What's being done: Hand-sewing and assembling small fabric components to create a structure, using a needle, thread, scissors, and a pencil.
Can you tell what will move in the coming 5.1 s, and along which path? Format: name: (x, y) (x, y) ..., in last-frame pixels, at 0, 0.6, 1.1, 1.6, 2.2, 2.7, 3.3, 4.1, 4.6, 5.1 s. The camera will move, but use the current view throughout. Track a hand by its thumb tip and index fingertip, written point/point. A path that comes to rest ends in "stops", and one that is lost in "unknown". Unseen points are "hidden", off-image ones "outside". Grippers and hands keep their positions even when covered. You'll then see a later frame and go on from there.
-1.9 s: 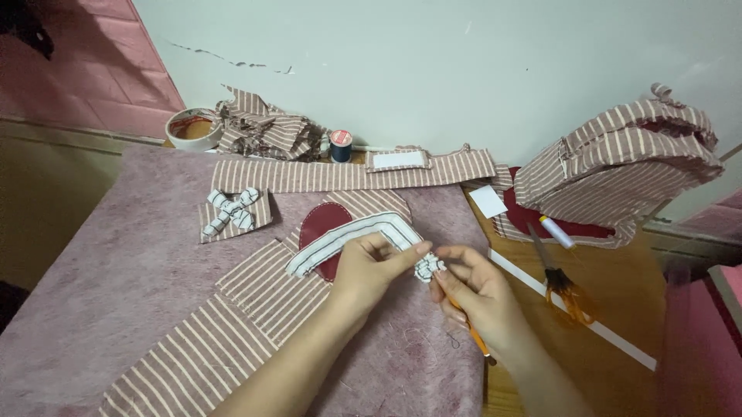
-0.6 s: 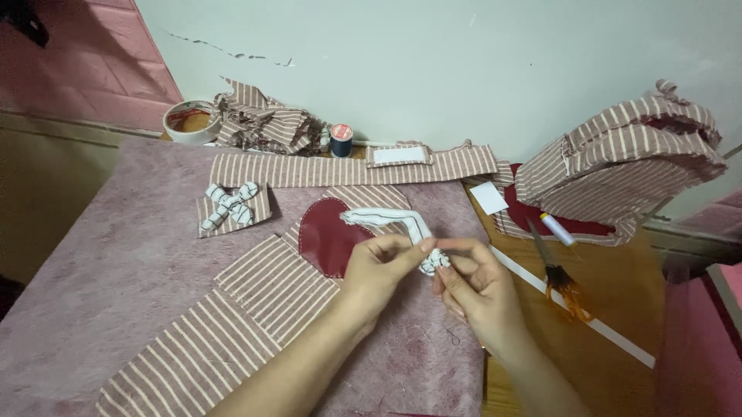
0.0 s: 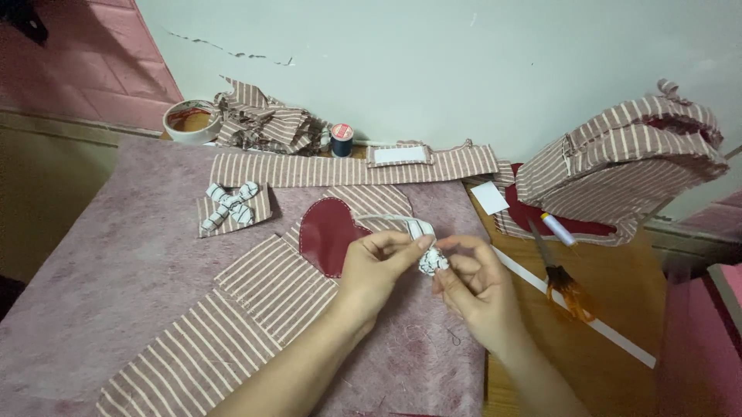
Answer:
white fabric tube with black stripes: (424, 241) (428, 242) (430, 245) (431, 230) (432, 233) (433, 244) (435, 252) (442, 252) (452, 242) (446, 238)
left hand: (429, 242)/(427, 246) (431, 243)/(428, 253) (429, 240)/(427, 247) (429, 242)/(429, 248) (432, 245)/(428, 250) (432, 240)/(426, 255) (428, 238)/(429, 236) (435, 240)/(424, 223) (444, 259)/(444, 238) (446, 262)/(444, 251)
right hand: (439, 275)/(439, 243) (439, 275)/(446, 234) (441, 275)/(440, 240) (445, 273)/(442, 239) (448, 269)/(447, 224) (443, 274)/(442, 240) (445, 276)/(440, 245) (449, 273)/(450, 223) (459, 267)/(462, 235) (462, 267)/(458, 237)

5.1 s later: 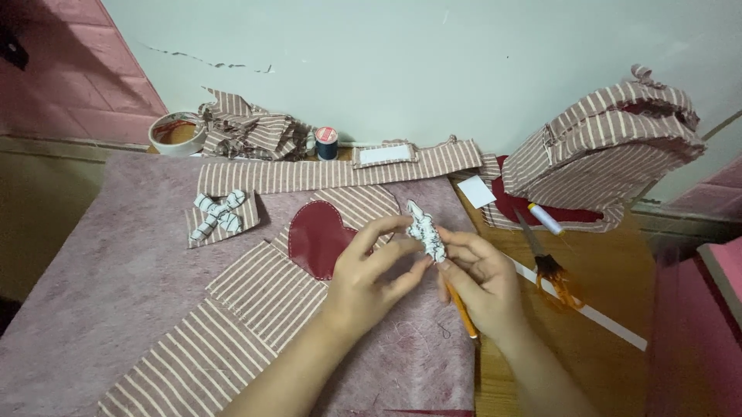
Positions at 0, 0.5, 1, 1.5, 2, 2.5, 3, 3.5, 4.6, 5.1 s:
white fabric tube with black stripes: (425, 234) (425, 228) (424, 235) (414, 245) (419, 249) (419, 272) (411, 256) (418, 272) (445, 256) (443, 256)
orange pencil: (454, 297) (442, 300) hidden hidden hidden (432, 334) (396, 315) (392, 317) (422, 313) (432, 322)
left hand: (426, 258)/(422, 247) (420, 252)/(421, 246) (417, 249)/(405, 229) (393, 215)/(395, 211) (414, 235)/(412, 225) (424, 251)/(427, 258) (416, 242)/(428, 237) (425, 261)/(435, 249) (432, 282)/(436, 269) (439, 274)/(441, 264)
right hand: (444, 262)/(439, 232) (433, 263)/(435, 229) (442, 263)/(436, 229) (434, 270)/(425, 234) (435, 274)/(429, 231) (426, 302)/(423, 235) (439, 265)/(433, 232) (438, 254)/(443, 228) (453, 234)/(448, 232) (450, 236)/(457, 225)

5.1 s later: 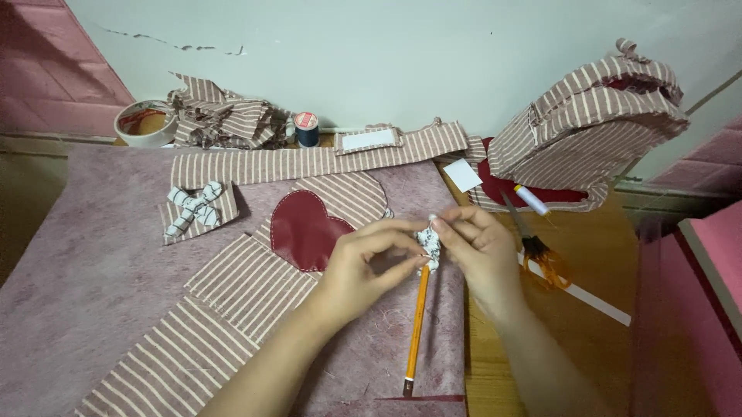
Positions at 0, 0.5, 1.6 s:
white fabric tube with black stripes: (429, 243) (413, 231) (416, 231)
orange pencil: (420, 310) (414, 300) (367, 279)
left hand: (425, 262)/(426, 252) (411, 245)/(411, 237) (398, 235)/(399, 232)
right hand: (436, 222)/(442, 211) (417, 259)/(421, 221) (433, 234)/(435, 207)

